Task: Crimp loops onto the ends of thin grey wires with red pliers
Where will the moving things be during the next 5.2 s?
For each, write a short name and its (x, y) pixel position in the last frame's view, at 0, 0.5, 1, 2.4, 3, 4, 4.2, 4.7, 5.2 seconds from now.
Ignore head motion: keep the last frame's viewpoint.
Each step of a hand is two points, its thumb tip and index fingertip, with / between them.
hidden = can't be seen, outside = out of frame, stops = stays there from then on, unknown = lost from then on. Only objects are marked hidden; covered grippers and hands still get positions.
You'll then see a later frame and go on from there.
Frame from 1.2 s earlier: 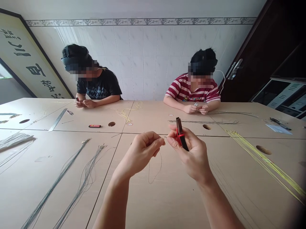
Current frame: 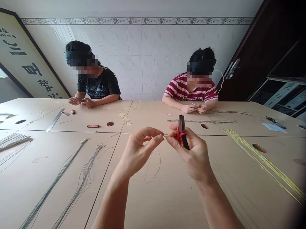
red and black pliers: (182, 132) (178, 135) (178, 134) (178, 134) (177, 134) stops
left hand: (163, 135)/(164, 139) (161, 136)/(160, 144) (162, 136)/(161, 143) (163, 138)/(161, 143) (162, 138)/(161, 142) (160, 137)/(160, 143) (159, 140)/(160, 145) stops
right hand: (168, 136)/(169, 127) (165, 138)/(165, 130) (166, 139)/(166, 131) (165, 138)/(166, 129) (165, 138)/(164, 129) (165, 140)/(164, 132) stops

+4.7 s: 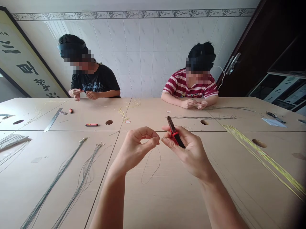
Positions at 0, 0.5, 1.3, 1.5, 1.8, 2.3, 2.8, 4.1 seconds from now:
red and black pliers: (175, 132) (174, 133) (186, 126) (190, 124) (191, 123) (198, 121) (204, 126) (180, 135)
thin grey wire: (158, 167) (158, 167) (158, 167) (157, 169) (156, 166) (167, 149) (179, 132) (145, 167)
left hand: (157, 139)/(159, 144) (156, 138)/(157, 143) (167, 140)/(168, 152) (168, 144)/(171, 156) (171, 150)/(172, 162) unknown
right hand: (163, 138)/(162, 130) (163, 139)/(161, 130) (173, 130)/(173, 123) (176, 127)/(177, 120) (177, 127)/(178, 119) (184, 122)/(186, 116) (185, 131)/(186, 120) (167, 138)/(167, 128)

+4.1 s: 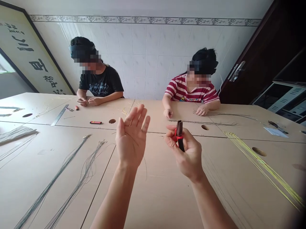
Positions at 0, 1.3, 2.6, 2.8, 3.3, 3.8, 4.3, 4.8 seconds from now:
red and black pliers: (179, 136) (180, 138) (180, 136) (180, 142) (181, 146) stops
thin grey wire: (145, 163) (150, 169) (158, 133) (160, 133) (163, 137) stops
left hand: (123, 117)/(139, 110) (159, 134)/(161, 142) (151, 136)/(151, 139) (152, 138)/(154, 141) (156, 139)/(158, 143) stops
right hand: (167, 138)/(167, 129) (168, 137)/(169, 128) (175, 140)/(173, 137) (180, 147)/(173, 144) (182, 150)/(177, 149) (183, 149)/(179, 151) stops

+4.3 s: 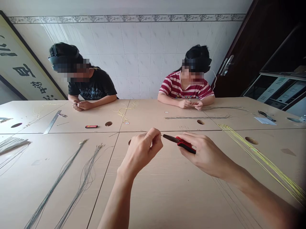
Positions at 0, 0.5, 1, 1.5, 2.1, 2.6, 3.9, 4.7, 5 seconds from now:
red and black pliers: (180, 142) (180, 143) (180, 142) (181, 143) (187, 143) (185, 156) (185, 163) (190, 158) (174, 150)
thin grey wire: (162, 135) (162, 135) (162, 135) (163, 136) (163, 135) (163, 150) (162, 159) (143, 155) (152, 155)
left hand: (154, 140)/(157, 143) (154, 139)/(157, 142) (155, 139)/(158, 143) (157, 139)/(160, 142) (149, 128)/(147, 138) (157, 126)/(153, 133) (161, 134)/(153, 142) (137, 130)/(133, 136) (136, 128)/(136, 133)
right hand: (181, 145)/(177, 148) (180, 145)/(178, 149) (180, 145)/(181, 151) (181, 145)/(182, 150) (189, 145)/(186, 148) (191, 154)/(185, 157) (194, 159)/(185, 162) (195, 157)/(190, 159) (166, 157)/(165, 153)

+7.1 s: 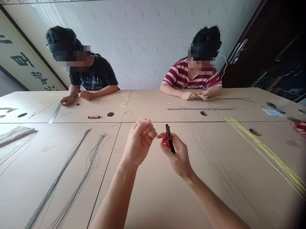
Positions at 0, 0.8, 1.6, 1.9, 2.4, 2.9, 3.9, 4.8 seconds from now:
red and black pliers: (170, 139) (167, 139) (174, 137) (175, 136) (178, 137) (179, 136) (182, 135) (187, 132)
thin grey wire: (157, 137) (156, 139) (163, 137) (164, 138) (165, 138) (165, 138) (167, 137) (170, 133)
left hand: (150, 120)/(143, 127) (144, 119)/(136, 129) (165, 137)/(165, 137) (162, 138)/(163, 144) (160, 140)/(164, 144) (161, 140)/(165, 144) (165, 142)/(167, 144) (156, 133)/(170, 144)
right hand: (161, 142)/(160, 136) (156, 143)/(157, 137) (165, 140)/(164, 133) (166, 139)/(165, 133) (167, 139)/(166, 133) (169, 139)/(167, 132) (171, 137)/(170, 130) (174, 135)/(173, 124)

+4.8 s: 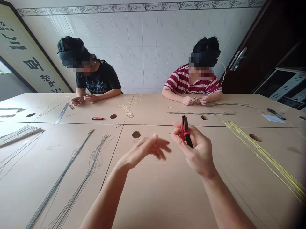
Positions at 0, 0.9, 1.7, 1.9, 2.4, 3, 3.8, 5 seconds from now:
red and black pliers: (186, 132) (182, 139) (184, 139) (183, 139) (180, 141) (180, 144) stops
thin grey wire: (170, 134) (164, 138) (168, 140) (168, 139) (166, 139) (162, 137) (163, 138) (164, 140)
left hand: (157, 133)/(170, 144) (154, 123)/(166, 127) (165, 138)/(165, 144) (165, 138)/(164, 144) (163, 137)/(161, 144) (156, 139)/(157, 144) (156, 141)/(159, 147) (158, 142)/(162, 145)
right hand: (173, 135)/(173, 125) (170, 141)/(170, 133) (171, 139)/(171, 131) (171, 140)/(171, 131) (170, 141)/(169, 134) (180, 146)/(173, 142) (180, 146)/(174, 144) (183, 147)/(175, 144)

